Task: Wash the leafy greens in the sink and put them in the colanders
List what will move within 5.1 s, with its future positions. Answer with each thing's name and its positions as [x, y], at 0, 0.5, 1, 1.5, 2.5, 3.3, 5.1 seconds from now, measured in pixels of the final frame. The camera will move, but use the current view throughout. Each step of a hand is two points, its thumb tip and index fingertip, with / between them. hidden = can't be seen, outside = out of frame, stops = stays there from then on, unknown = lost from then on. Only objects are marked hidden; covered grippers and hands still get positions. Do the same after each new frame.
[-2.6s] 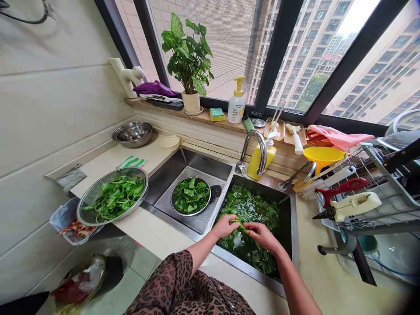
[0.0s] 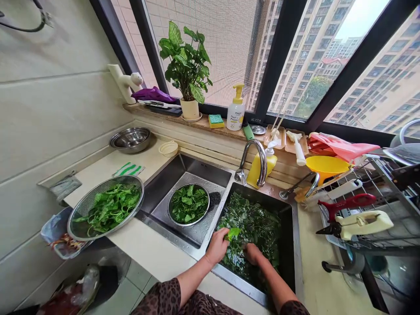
handful of leafy greens: [233, 234] [228, 236] [227, 234] [229, 238] [225, 245] [249, 240] hidden
left hand: [229, 237]/[233, 238] [240, 241]/[237, 239] [235, 238]/[233, 237] [230, 229]/[227, 231] [228, 230]/[229, 230] [251, 246]/[253, 237] [235, 254]/[234, 254]
right hand: [245, 250]/[244, 252] [251, 244]/[250, 245] [257, 238]/[255, 238] [247, 244]/[249, 246] [258, 237]/[259, 239] [256, 240]/[257, 242] [264, 260]/[260, 260]

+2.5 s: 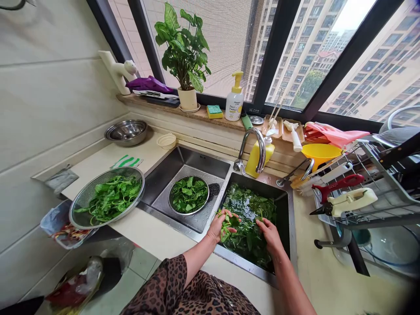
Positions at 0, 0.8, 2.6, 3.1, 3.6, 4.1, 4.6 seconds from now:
handful of leafy greens: [226, 227] [248, 222] hidden hidden hidden [250, 217] [245, 214]
left hand: [229, 214]/[230, 215] [251, 227]/[252, 220] [235, 237]/[235, 237] [229, 245]/[235, 245] [236, 221]/[237, 221] [239, 218]/[238, 214] [242, 217]/[244, 221]
right hand: [256, 220]/[257, 222] [255, 222]/[256, 224] [261, 241]/[258, 242] [228, 221]/[224, 214] [255, 236]/[257, 240] [257, 219]/[253, 218] [252, 217]/[249, 221]

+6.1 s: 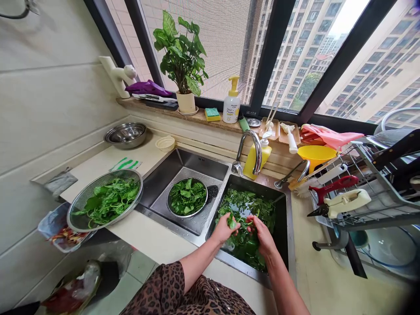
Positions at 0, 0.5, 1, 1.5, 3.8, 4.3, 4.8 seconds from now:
handful of leafy greens: [232, 222] [230, 220] [225, 219] [226, 220] hidden [186, 195] hidden
left hand: [243, 224]/[236, 222] [242, 224]/[237, 222] [235, 222]/[227, 217] [236, 223]/[232, 214] unknown
right hand: [252, 217]/[246, 219] [253, 215]/[250, 216] [248, 254]/[245, 245] [250, 245]/[249, 245] unknown

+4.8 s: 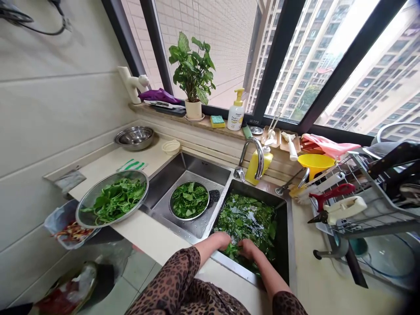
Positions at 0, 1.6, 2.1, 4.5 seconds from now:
handful of leafy greens: hidden [228, 219] [228, 221] [93, 164]
left hand: [239, 239]/[234, 236] [233, 213]/[233, 219] [238, 222]/[236, 220] [120, 167]/[116, 165]
right hand: [236, 252]/[238, 250] [245, 241]/[247, 242] [259, 223]/[257, 222] [251, 230]/[250, 229]

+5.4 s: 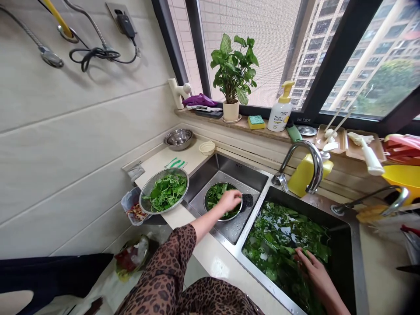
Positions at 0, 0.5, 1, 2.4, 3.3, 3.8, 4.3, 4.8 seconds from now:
bunch of leafy green sprigs: hidden hidden hidden hidden [297, 252] [291, 252] [277, 257] [270, 251]
left hand: [240, 201]/[243, 199] [273, 266]/[269, 260] [279, 242]/[276, 239] [271, 240]/[272, 240] [294, 268]/[290, 236] [287, 244]/[284, 244] [284, 252]/[279, 249] [276, 240]/[270, 239]
right hand: [295, 252]/[294, 250] [316, 268]/[316, 249] [292, 281]/[292, 272] [297, 276]/[290, 264] [303, 256]/[297, 249] [304, 256]/[302, 250] [307, 262]/[304, 256] [295, 278]/[289, 267]

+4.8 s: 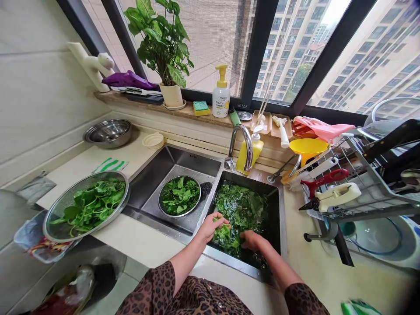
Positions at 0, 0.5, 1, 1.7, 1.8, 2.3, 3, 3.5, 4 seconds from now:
bunch of leafy green sprigs: [222, 229] [217, 222] [220, 227] [237, 228] [236, 228] [229, 223] [227, 224] [218, 224] [225, 226]
left hand: [226, 218]/[223, 219] [227, 221]/[224, 220] [226, 218]/[225, 219] [233, 235]/[234, 226] [232, 233]/[231, 229] [228, 224]/[227, 221] [230, 226]/[229, 221] [226, 221]/[225, 220] [230, 233]/[232, 219]
right hand: [246, 241]/[242, 235] [252, 193]/[247, 188] unknown

